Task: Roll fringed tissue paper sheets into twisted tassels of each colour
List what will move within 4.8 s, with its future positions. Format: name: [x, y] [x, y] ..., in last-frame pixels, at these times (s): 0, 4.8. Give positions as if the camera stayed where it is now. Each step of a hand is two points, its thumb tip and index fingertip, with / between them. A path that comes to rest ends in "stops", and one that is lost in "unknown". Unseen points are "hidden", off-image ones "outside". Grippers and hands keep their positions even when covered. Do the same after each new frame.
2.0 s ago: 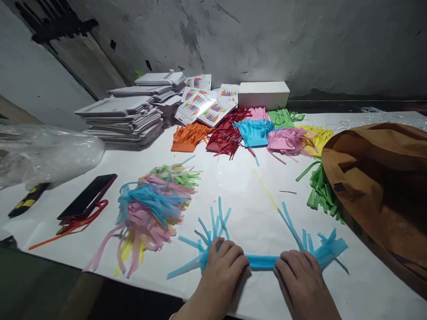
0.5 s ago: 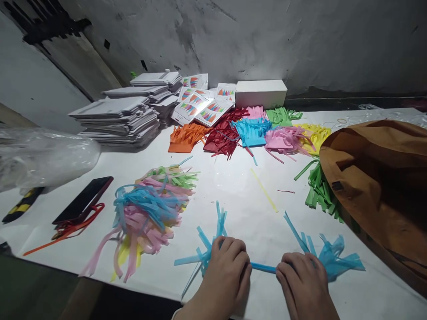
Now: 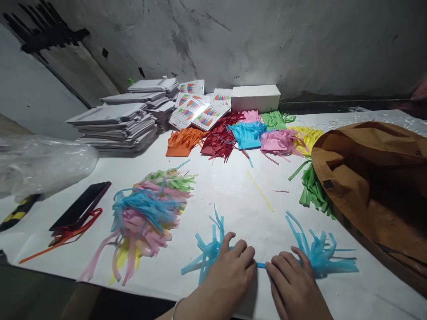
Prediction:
blue fringed tissue paper sheet: [261, 265] [278, 284]
left hand: [254, 263]/[251, 269] [279, 294]/[270, 291]

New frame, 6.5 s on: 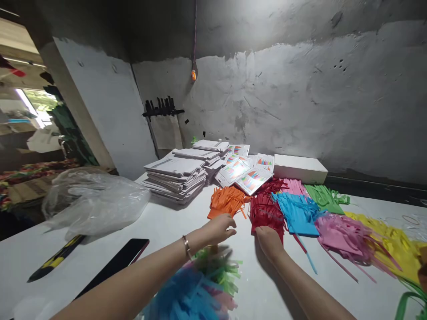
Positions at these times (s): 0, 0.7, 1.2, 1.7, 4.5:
red fringed tissue paper sheet: [267, 216] [267, 216] [267, 216] [269, 219] [271, 224]
left hand: [236, 232]/[237, 230] [260, 237]/[259, 234] [260, 237]/[259, 233] [265, 234]/[264, 231] [266, 228]/[266, 220]
right hand: [251, 236]/[254, 230] [267, 233]/[265, 235] [262, 235]/[265, 235] [262, 233]/[266, 235] [273, 245]/[266, 243]

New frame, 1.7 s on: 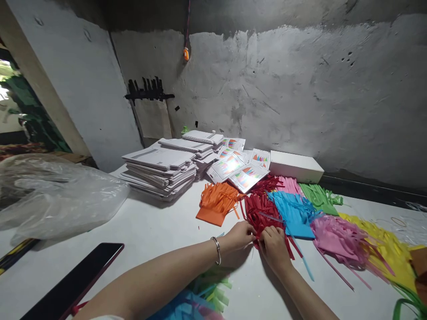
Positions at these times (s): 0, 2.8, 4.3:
left hand: [259, 237]/[258, 234] [261, 231]/[262, 222] [310, 316]/[327, 260]
right hand: [256, 236]/[261, 238] [269, 250]/[261, 248] unknown

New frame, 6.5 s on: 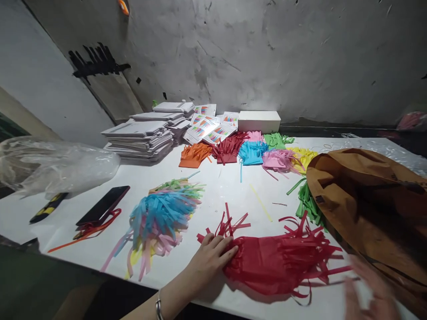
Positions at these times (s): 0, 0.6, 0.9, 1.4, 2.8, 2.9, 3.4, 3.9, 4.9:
red fringed tissue paper sheet: [264, 262] [248, 260] [261, 262] [261, 261] [261, 255] [259, 253] [256, 254] [257, 251] [257, 259]
left hand: [229, 256]/[238, 248] [218, 278]/[235, 258] [250, 282]/[257, 283] [248, 292]/[256, 282] [244, 245]/[243, 250] [242, 243]/[243, 248] [249, 263]/[250, 268] [238, 245]/[239, 252] [246, 259]/[243, 264]
right hand: [319, 280]/[319, 253] [252, 283]/[256, 250] [279, 291]/[274, 271] [276, 285]/[269, 277] [280, 254]/[270, 247] [276, 264]/[262, 260] [271, 264]/[259, 261] [275, 246]/[273, 257] [276, 261]/[265, 261]

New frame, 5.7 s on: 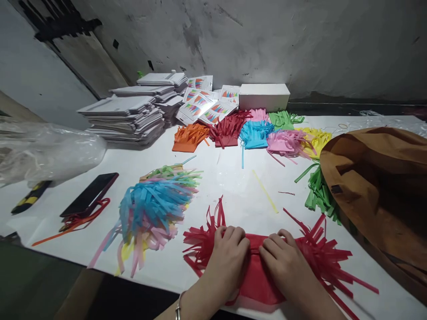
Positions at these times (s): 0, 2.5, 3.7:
red fringed tissue paper sheet: [255, 251] outside hidden
left hand: [243, 250]/[247, 253] outside unknown

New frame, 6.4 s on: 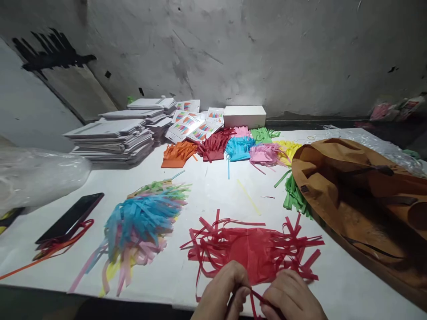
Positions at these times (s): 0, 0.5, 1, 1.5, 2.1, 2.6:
red fringed tissue paper sheet: [257, 296] [189, 254] [137, 222] stops
red fringed tissue paper sheet: [252, 252] [252, 252] [247, 264] [255, 267] stops

